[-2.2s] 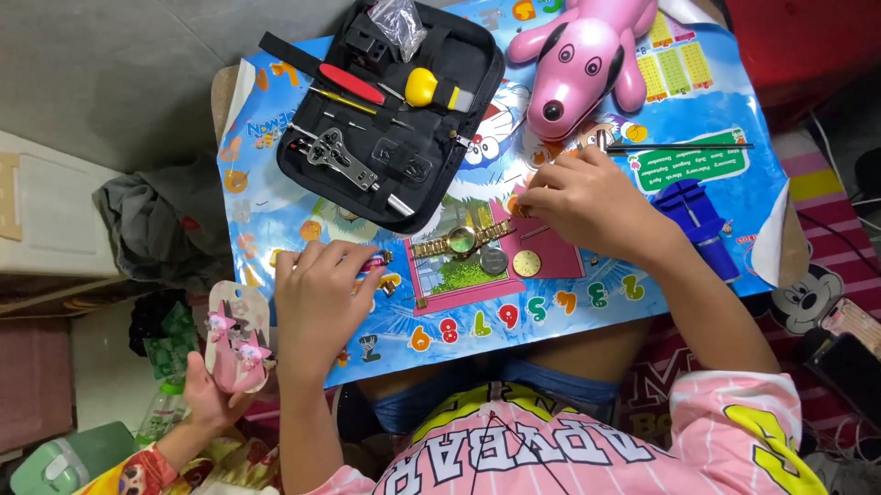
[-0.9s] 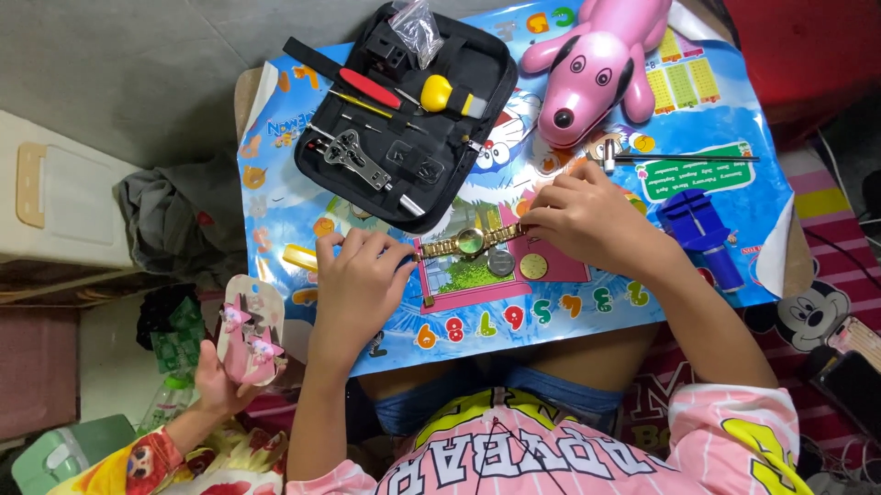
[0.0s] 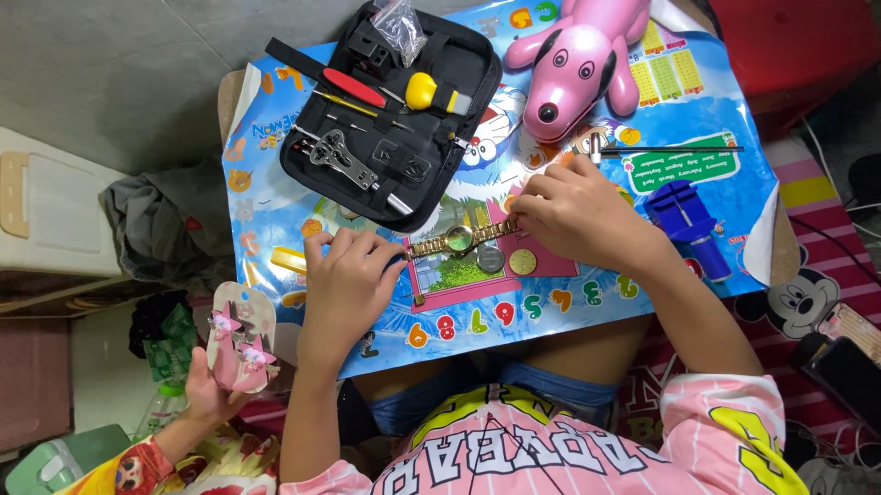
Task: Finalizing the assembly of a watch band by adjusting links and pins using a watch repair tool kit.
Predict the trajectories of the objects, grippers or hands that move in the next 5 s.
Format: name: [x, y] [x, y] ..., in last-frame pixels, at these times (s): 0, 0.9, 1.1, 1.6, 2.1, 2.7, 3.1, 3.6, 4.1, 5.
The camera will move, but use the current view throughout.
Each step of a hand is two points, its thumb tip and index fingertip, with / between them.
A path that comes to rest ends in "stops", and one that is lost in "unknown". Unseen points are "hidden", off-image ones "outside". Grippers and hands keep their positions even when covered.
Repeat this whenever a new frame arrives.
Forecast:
left hand: [403, 262]/[401, 250] [408, 262]/[403, 247] [410, 261]/[403, 247] [367, 262]/[369, 232] [482, 311]/[488, 324] [199, 332]/[263, 317] [199, 342]/[260, 338] [213, 351]/[269, 343] [216, 363]/[269, 381] [208, 357]/[263, 366]
right hand: [515, 222]/[514, 212] [514, 229]/[509, 214] [513, 230]/[510, 217] [529, 195]/[540, 151] [505, 391]/[522, 327] [435, 468]/[396, 412] [411, 323]/[401, 283] [401, 284]/[405, 250] [408, 279]/[410, 254] [410, 276]/[414, 252]

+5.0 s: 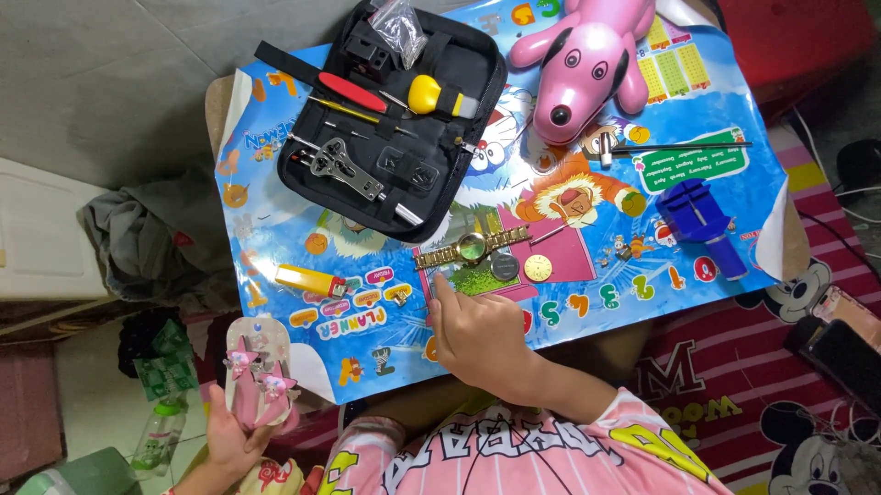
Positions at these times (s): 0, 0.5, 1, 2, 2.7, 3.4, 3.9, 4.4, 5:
left hand: [214, 386]/[272, 391] [218, 384]/[276, 382] [219, 380]/[278, 386] [214, 372]/[266, 358] [218, 375]/[274, 376] [221, 375]/[272, 382] [217, 368]/[256, 368] [222, 363]/[263, 366] [357, 416]/[368, 394]
right hand: [435, 304]/[436, 278] [445, 301]/[448, 271] [456, 303]/[459, 271] [517, 287]/[507, 261] [516, 283]/[506, 259] [530, 276]/[520, 252] [537, 275]/[530, 252] [555, 304]/[543, 277] outside

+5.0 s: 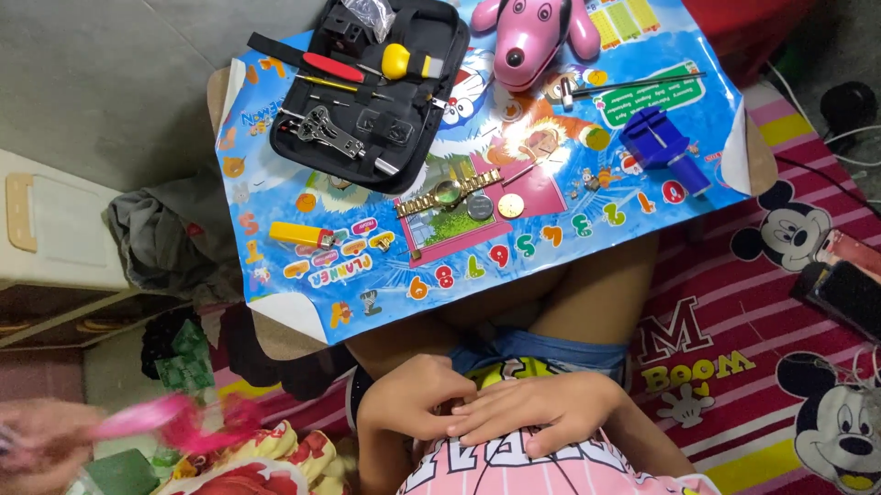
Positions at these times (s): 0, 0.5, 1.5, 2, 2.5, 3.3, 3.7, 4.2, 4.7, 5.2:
thin metal pin tool: [518, 175] [518, 175] [518, 175] [512, 182] [508, 184] [501, 186] stops
round gold watch dial: [511, 205] [511, 205] [511, 205] [511, 205] [508, 234] [513, 245] [512, 232] stops
left hand: [331, 354]/[347, 346] [466, 418]/[452, 419] [512, 360]/[506, 368] [511, 339]/[516, 327] [499, 242]/[493, 210] [456, 254]/[445, 242] [474, 222]/[413, 198] [397, 275]/[368, 267] [318, 398]/[370, 400] [462, 255]/[446, 250]
right hand: [527, 450]/[464, 440] [521, 454]/[463, 448] [529, 352]/[501, 345] [510, 188]/[504, 168] [525, 184]/[520, 187] [509, 182]/[498, 175] [514, 169]/[508, 169] [514, 173]/[504, 175] [505, 183]/[498, 179] [501, 158]/[503, 162]

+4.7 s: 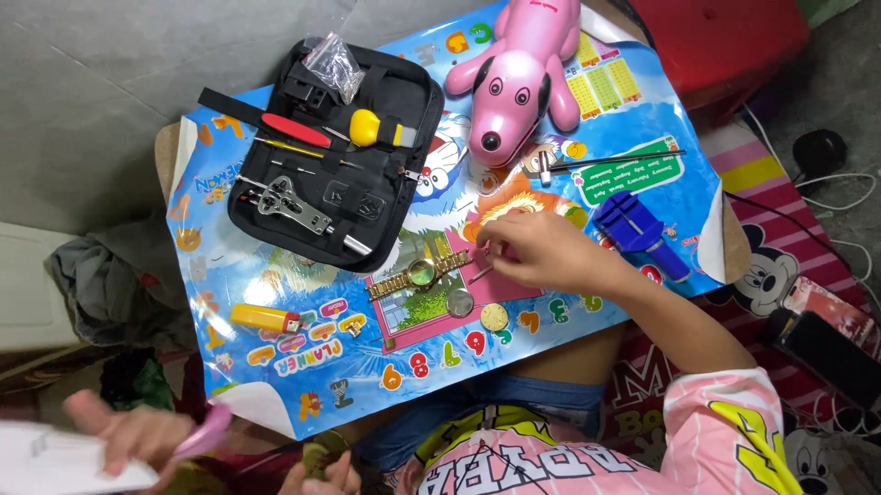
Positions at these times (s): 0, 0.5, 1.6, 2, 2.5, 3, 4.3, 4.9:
left hand: [296, 458]/[351, 453] [446, 360]/[430, 351] [482, 304]/[458, 268] [474, 301]/[463, 268] [470, 300]/[459, 273] [472, 300]/[458, 270] [499, 319]/[482, 272] [497, 320]/[477, 277]
right hand: [490, 257]/[483, 251] [487, 238]/[488, 240] [475, 254]/[471, 247] [472, 245]/[470, 243] [473, 248]/[474, 240] [467, 253]/[474, 245] [483, 244]/[479, 243] [473, 242]/[476, 241]

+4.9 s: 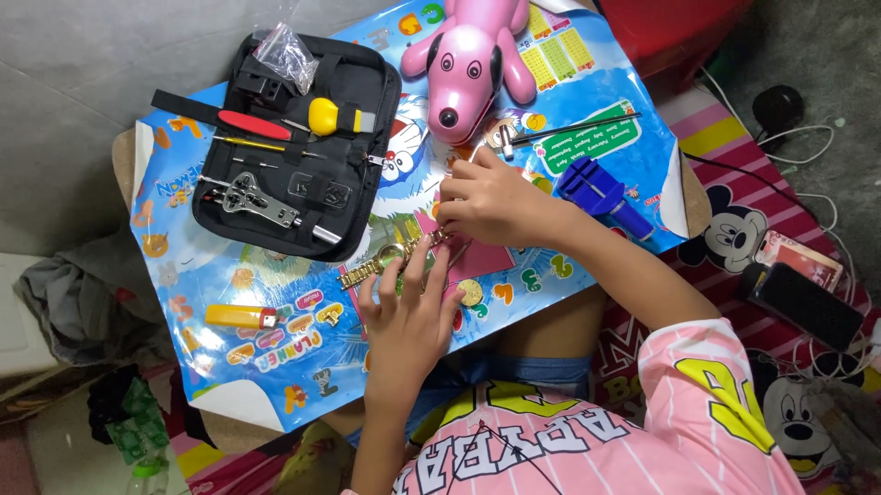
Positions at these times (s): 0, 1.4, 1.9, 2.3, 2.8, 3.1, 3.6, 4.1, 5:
left hand: [465, 293]/[443, 253] [462, 291]/[430, 253] [514, 436]/[503, 392] [487, 464]/[520, 494] [457, 462]/[458, 423] [396, 408]/[370, 437] [308, 373]/[310, 394] [292, 378]/[309, 404] [295, 378]/[309, 401]
right hand: [437, 221]/[440, 219] [425, 225]/[444, 217] [448, 313]/[438, 298] [408, 422]/[363, 396] [382, 364]/[359, 358] [357, 323]/[342, 293] [348, 314]/[352, 291] [361, 305]/[357, 288] [367, 305]/[360, 286]

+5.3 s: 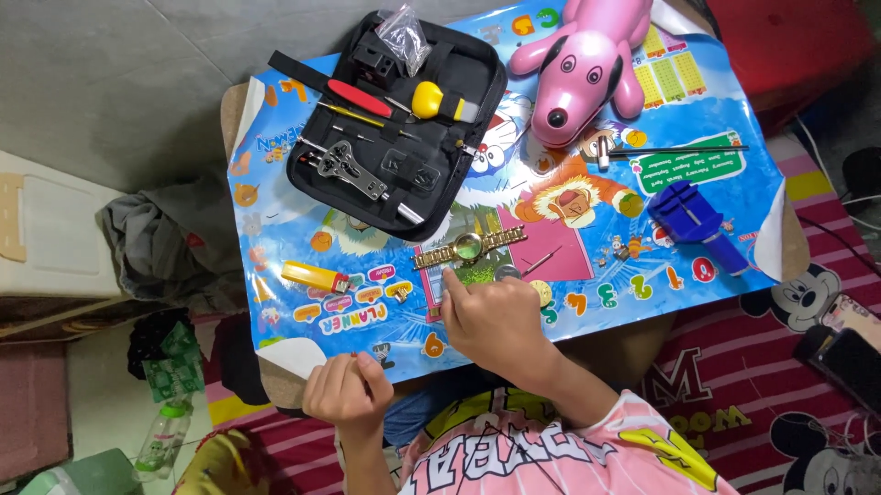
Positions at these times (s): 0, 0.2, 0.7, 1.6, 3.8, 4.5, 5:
right hand: [447, 289]/[445, 270] [452, 296]/[446, 272] [501, 279]/[495, 261] [504, 273]/[498, 257] [517, 311]/[509, 272] [477, 306]/[487, 260] [543, 330]/[522, 308]

